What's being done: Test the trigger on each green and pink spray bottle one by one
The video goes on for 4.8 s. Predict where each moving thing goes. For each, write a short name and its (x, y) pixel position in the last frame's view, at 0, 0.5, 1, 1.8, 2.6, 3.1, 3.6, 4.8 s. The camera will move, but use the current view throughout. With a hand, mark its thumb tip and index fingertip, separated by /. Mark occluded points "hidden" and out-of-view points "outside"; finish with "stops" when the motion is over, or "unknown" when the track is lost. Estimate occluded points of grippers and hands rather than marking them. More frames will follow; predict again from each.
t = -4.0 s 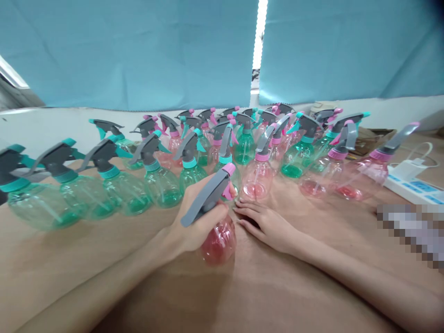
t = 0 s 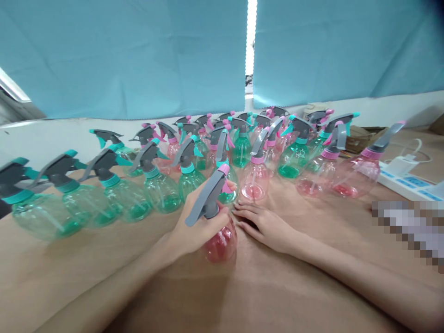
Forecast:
pink spray bottle with grey head: (219, 226) hidden hidden (295, 221) (292, 171) (286, 166) (286, 170) (286, 170)
pink spray bottle with grey head: (320, 168) (320, 168) (320, 168) (320, 168) (320, 168) (320, 168) (320, 168) (238, 240)
right hand: (240, 224)/(230, 213) (240, 224)/(231, 214) (242, 228)/(231, 220) (278, 248)/(276, 209) (283, 179)/(292, 161) (281, 178)/(291, 149) (326, 164)/(338, 150) (221, 257)/(238, 227)

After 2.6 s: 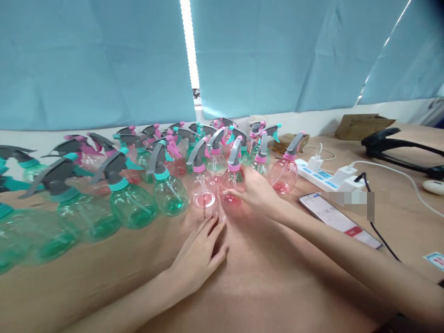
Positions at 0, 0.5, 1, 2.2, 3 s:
pink spray bottle with grey head: (259, 165) (259, 165) (259, 165) (166, 264) (133, 264)
left hand: (226, 244)/(225, 220) (225, 244)/(227, 222) (225, 243)/(226, 222) (178, 225)/(177, 195) (141, 236)/(159, 213)
right hand: (226, 188)/(233, 170) (226, 187)/(232, 159) (259, 171)/(268, 158) (147, 287)/(174, 246) (184, 265)/(179, 243)

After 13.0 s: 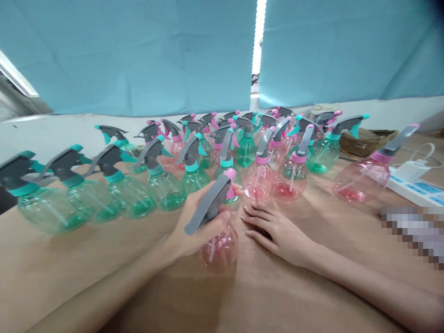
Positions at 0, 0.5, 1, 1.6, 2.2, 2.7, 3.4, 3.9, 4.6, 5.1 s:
pink spray bottle with grey head: hidden (218, 234) (220, 232) (220, 231) (220, 231) (220, 233) (221, 231) (242, 227) (341, 187) (326, 168)
right hand: (250, 233)/(240, 220) (250, 234)/(241, 220) (250, 233)/(241, 220) (250, 233)/(241, 220) (250, 233)/(241, 220) (250, 234)/(240, 221) (250, 234)/(240, 220) (257, 278)/(249, 221) (344, 199)/(348, 174) (325, 175)/(332, 143)

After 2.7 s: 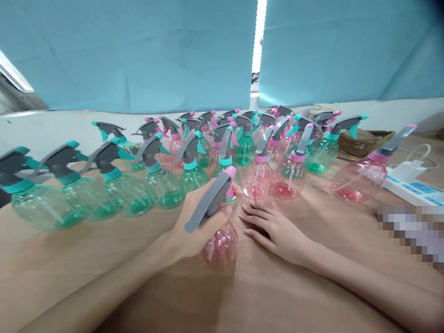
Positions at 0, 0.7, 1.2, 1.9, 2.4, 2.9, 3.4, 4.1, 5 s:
pink spray bottle with grey head: (219, 231) (219, 229) (240, 226) (339, 186) (324, 168) (325, 166) stops
pink spray bottle with grey head: (362, 173) (362, 173) (362, 173) (362, 173) (362, 173) (362, 173) (359, 165) (373, 187) (259, 238)
right hand: (248, 232)/(238, 219) (248, 232)/(239, 219) (255, 277)/(248, 219) (342, 199)/(346, 174) (323, 175)/(330, 142) (338, 176)/(340, 153) (370, 151)/(374, 149) (377, 168)/(386, 177) (251, 247)/(260, 226)

